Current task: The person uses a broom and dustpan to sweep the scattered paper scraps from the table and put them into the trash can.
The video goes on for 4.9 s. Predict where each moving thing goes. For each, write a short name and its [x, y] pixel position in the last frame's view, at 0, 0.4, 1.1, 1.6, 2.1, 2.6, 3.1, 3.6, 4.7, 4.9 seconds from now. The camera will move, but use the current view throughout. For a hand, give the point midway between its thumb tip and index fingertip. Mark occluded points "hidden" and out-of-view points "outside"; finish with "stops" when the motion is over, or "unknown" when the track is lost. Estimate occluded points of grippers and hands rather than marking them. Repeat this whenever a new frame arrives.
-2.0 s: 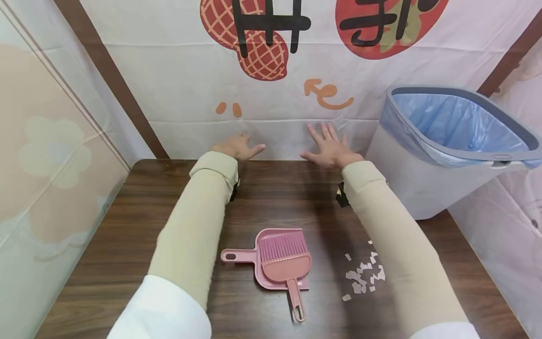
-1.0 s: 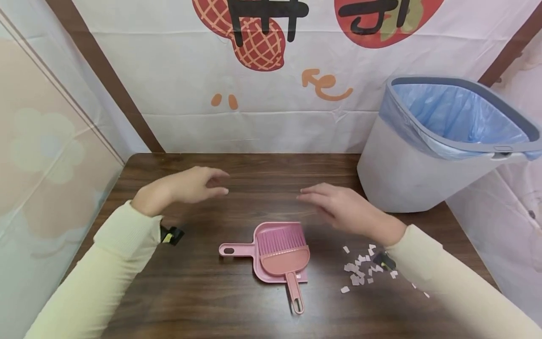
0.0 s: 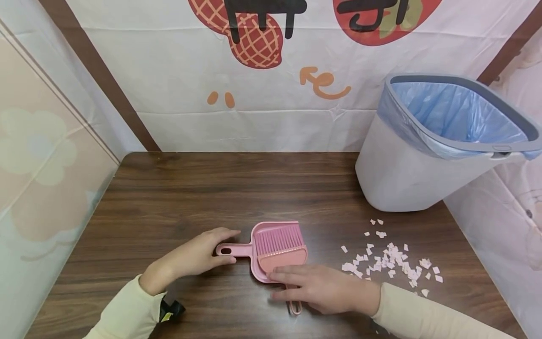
pink hand brush: [282, 257] [282, 257] [282, 256] [280, 252] [280, 246] [294, 229] [322, 227] [344, 239] [360, 276] [358, 269]
right hand: [274, 295] [271, 299] [271, 297] [269, 288] [274, 266] [296, 232] [326, 216] [343, 225] [348, 253] [346, 249]

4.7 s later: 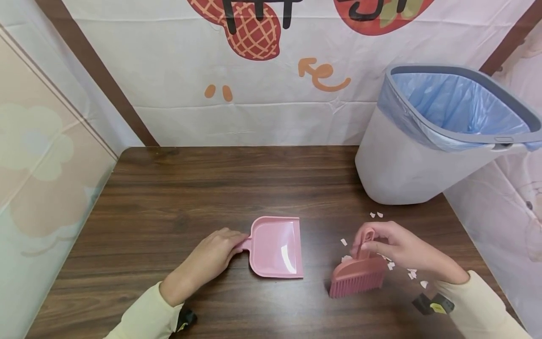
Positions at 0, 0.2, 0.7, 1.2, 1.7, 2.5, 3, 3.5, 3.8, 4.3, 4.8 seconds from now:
pink hand brush: [359, 269] [357, 263] [349, 236] [351, 211] [345, 211] [358, 217] [377, 229] [367, 230] [356, 231] [365, 225] [352, 229]
pile of paper scraps: [346, 258] [347, 254] [348, 247] [349, 240] [349, 240] [349, 240] [349, 240] [346, 241] [338, 241] [338, 241] [333, 243]
right hand: [347, 247] [346, 243] [341, 220] [349, 203] [344, 212] [362, 206] [372, 212] [358, 213] [352, 213] [361, 207] [351, 205]

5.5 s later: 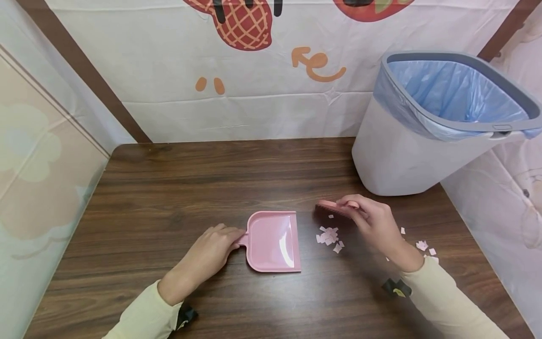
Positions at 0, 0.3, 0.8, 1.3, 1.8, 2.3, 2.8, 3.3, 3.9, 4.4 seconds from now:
pink hand brush: [338, 208] [338, 219] [342, 209] [340, 219] [342, 223] [343, 244] [339, 233] [356, 223] [346, 226] [332, 228]
right hand: [330, 206] [333, 210] [338, 203] [333, 213] [341, 212] [336, 227] [337, 216] [354, 206] [332, 215] [315, 215]

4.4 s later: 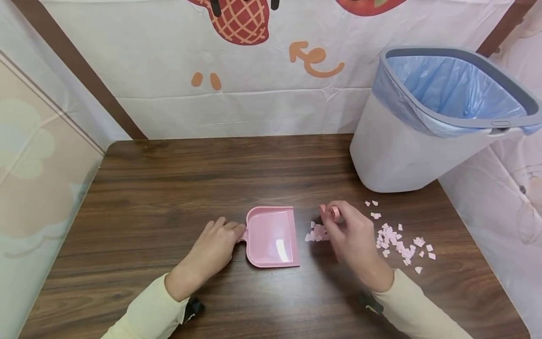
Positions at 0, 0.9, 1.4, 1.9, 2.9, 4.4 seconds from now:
pink dustpan: [268, 236] [268, 238] [268, 238] [267, 237] [265, 239] [268, 216]
pink hand brush: [329, 226] [301, 234] [292, 235] [315, 225] [370, 241] [370, 240]
pile of paper scraps: [317, 233] [290, 240] [273, 243] [274, 246] [274, 246] [276, 226]
left hand: [231, 233] [232, 234] [230, 235] [229, 235] [226, 235] [229, 214]
right hand: [313, 213] [290, 215] [290, 211] [316, 201] [371, 219] [371, 217]

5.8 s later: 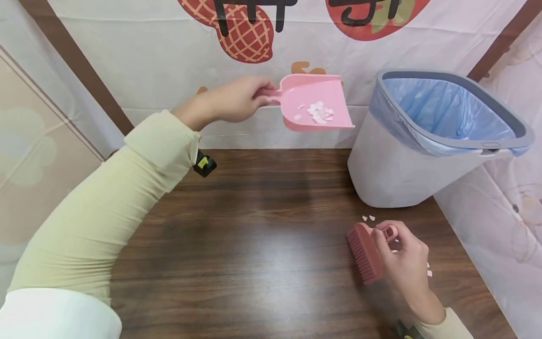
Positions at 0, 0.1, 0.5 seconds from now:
pink dustpan: [311, 102] [318, 94] [349, 61]
pile of paper scraps: [318, 112] [325, 104] [357, 70]
left hand: [264, 99] [270, 91] [299, 57]

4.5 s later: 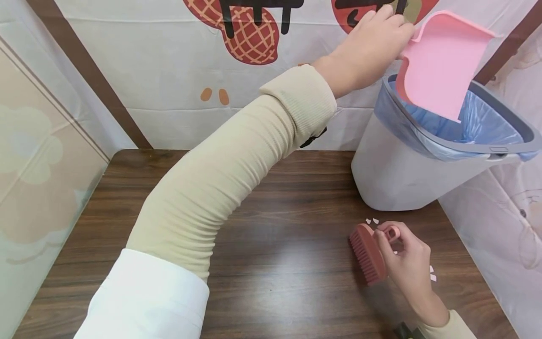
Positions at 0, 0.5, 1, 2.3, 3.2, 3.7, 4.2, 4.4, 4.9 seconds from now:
pink dustpan: [440, 64] [402, 70] [348, 93] [289, 186] [261, 236] [261, 247] stops
pink hand brush: [369, 252] [370, 252] [370, 252] [371, 252] [371, 250] [371, 251] [371, 251] [373, 249] [401, 241]
left hand: [394, 43] [352, 58] [302, 89] [249, 183] [222, 234] [224, 243] stops
right hand: [369, 230] [369, 230] [369, 229] [370, 228] [370, 228] [370, 228] [370, 227] [376, 225] [404, 219]

